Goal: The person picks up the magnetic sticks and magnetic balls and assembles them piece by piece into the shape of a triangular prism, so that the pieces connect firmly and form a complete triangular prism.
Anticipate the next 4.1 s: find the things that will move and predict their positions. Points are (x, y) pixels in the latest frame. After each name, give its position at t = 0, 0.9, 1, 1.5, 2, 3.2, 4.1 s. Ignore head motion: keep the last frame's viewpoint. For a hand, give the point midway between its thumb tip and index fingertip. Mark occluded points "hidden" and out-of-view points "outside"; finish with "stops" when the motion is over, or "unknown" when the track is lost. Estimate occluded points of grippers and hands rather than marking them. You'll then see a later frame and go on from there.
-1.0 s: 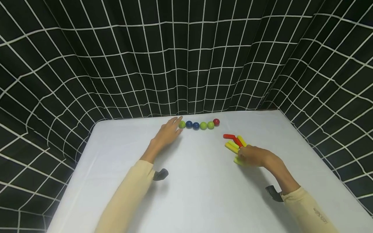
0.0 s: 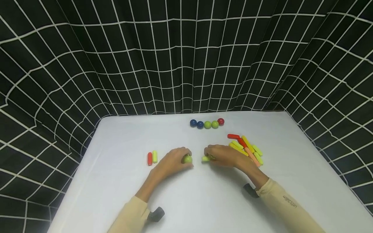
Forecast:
red magnetic ball: (221, 122) (221, 122) (221, 122) (221, 122) (225, 129) (212, 164) (212, 164)
short lime magnetic stick: (206, 159) (202, 163) stops
short lime magnetic stick: (247, 159) (247, 159) (247, 159) hidden hidden hidden (223, 153)
left hand: (195, 160) (201, 164) stops
right hand: (212, 160) (207, 165) (208, 164) (223, 122) (226, 129) (227, 157) (225, 155)

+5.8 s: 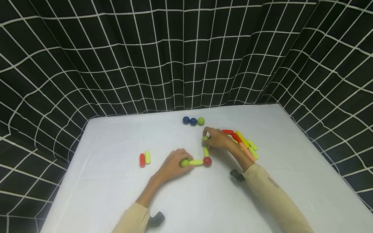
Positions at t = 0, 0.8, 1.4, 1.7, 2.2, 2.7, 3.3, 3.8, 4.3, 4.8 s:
green magnetic ball: (205, 140) (205, 142) (205, 142) (205, 142) (205, 142) (203, 142) (193, 146) stops
short lime magnetic stick: (147, 157) (147, 157) (150, 155) (151, 155) (152, 153) (184, 153) (190, 153) stops
left hand: (197, 164) (189, 152) (161, 149) (154, 152) (156, 154) (190, 151) (193, 155) (193, 165) stops
right hand: (207, 140) (206, 139) (209, 158) (209, 162) (208, 164) (208, 160) (204, 162) (207, 163) (227, 139) (233, 139)

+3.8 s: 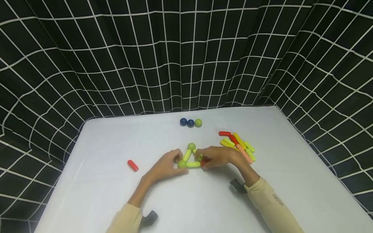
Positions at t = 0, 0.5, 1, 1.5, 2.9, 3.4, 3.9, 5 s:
short lime magnetic stick: (229, 142) (229, 142) (229, 142) (230, 141) (189, 155) (184, 159) stops
right hand: (204, 165) (224, 141) (230, 140) (233, 141) (194, 157) (186, 162) (191, 155) unknown

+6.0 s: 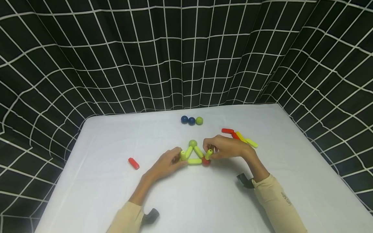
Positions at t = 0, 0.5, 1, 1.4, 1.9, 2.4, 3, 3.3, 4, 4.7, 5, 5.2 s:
green magnetic ball: (199, 120) (199, 120) (199, 120) (201, 123) (209, 133) (210, 148) stops
blue magnetic ball: (184, 120) (184, 120) (184, 120) (184, 120) (184, 120) (184, 120) (184, 120) (184, 120) (184, 120) (184, 145) (185, 150) (185, 151)
left hand: (188, 162) (188, 162) (190, 163) (189, 163) (189, 163) (189, 163) (189, 163) (189, 163) (183, 118) (191, 145) (191, 153) (191, 159)
right hand: (212, 157) (209, 159) (211, 135) (205, 124) (209, 134) (211, 152) (214, 161) (212, 163) (210, 164) (210, 164) (210, 164) (214, 159)

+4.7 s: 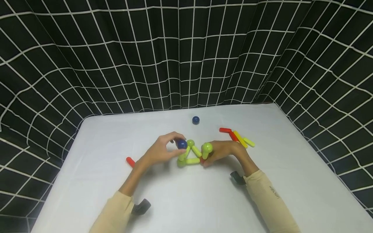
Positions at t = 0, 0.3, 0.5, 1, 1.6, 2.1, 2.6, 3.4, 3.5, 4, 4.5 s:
short lime magnetic stick: (249, 142) (249, 142) (249, 142) (249, 142) (239, 131) (198, 147) (193, 148) stops
long yellow magnetic stick: (225, 146) (225, 146) (225, 146) (225, 146) (225, 146) (225, 146) (225, 146) (225, 146) (225, 146) (220, 155) (193, 158)
left hand: (188, 144) (189, 151) (188, 158) (188, 163) stops
right hand: (208, 163) (208, 163) (212, 158) (249, 140) (243, 134) (201, 151) (205, 151) (215, 136) (224, 136) (231, 162) (205, 166)

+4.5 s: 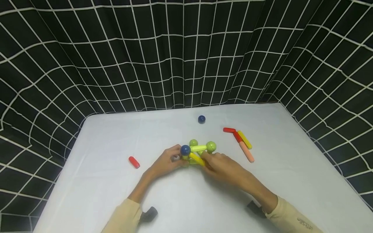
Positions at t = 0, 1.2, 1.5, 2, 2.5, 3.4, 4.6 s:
green magnetic ball: (185, 161) hidden hidden (208, 148) stops
green magnetic ball: (194, 143) (214, 150) (215, 177) (202, 171) stops
green magnetic ball: (211, 146) (205, 156) (196, 158) (190, 144) (187, 139) stops
blue magnetic ball: (185, 150) (186, 139) (203, 137) (210, 134) stops
short lime magnetic stick: (193, 162) hidden hidden (199, 152) stops
short lime magnetic stick: (200, 153) (200, 167) (200, 170) (195, 162) stops
short lime magnetic stick: (185, 157) hidden hidden (210, 142) stops
short lime magnetic stick: hidden (202, 163) (193, 164) (189, 150) (187, 146) stops
short lime magnetic stick: (199, 148) (195, 146) (200, 147) (200, 139) (199, 136) stops
long yellow magnetic stick: (198, 159) (193, 155) (195, 151) (198, 145) stops
left hand: (192, 161) (194, 157) (200, 162) (198, 151) (197, 148) stops
right hand: (209, 167) (201, 165) (207, 168) (210, 150) stops

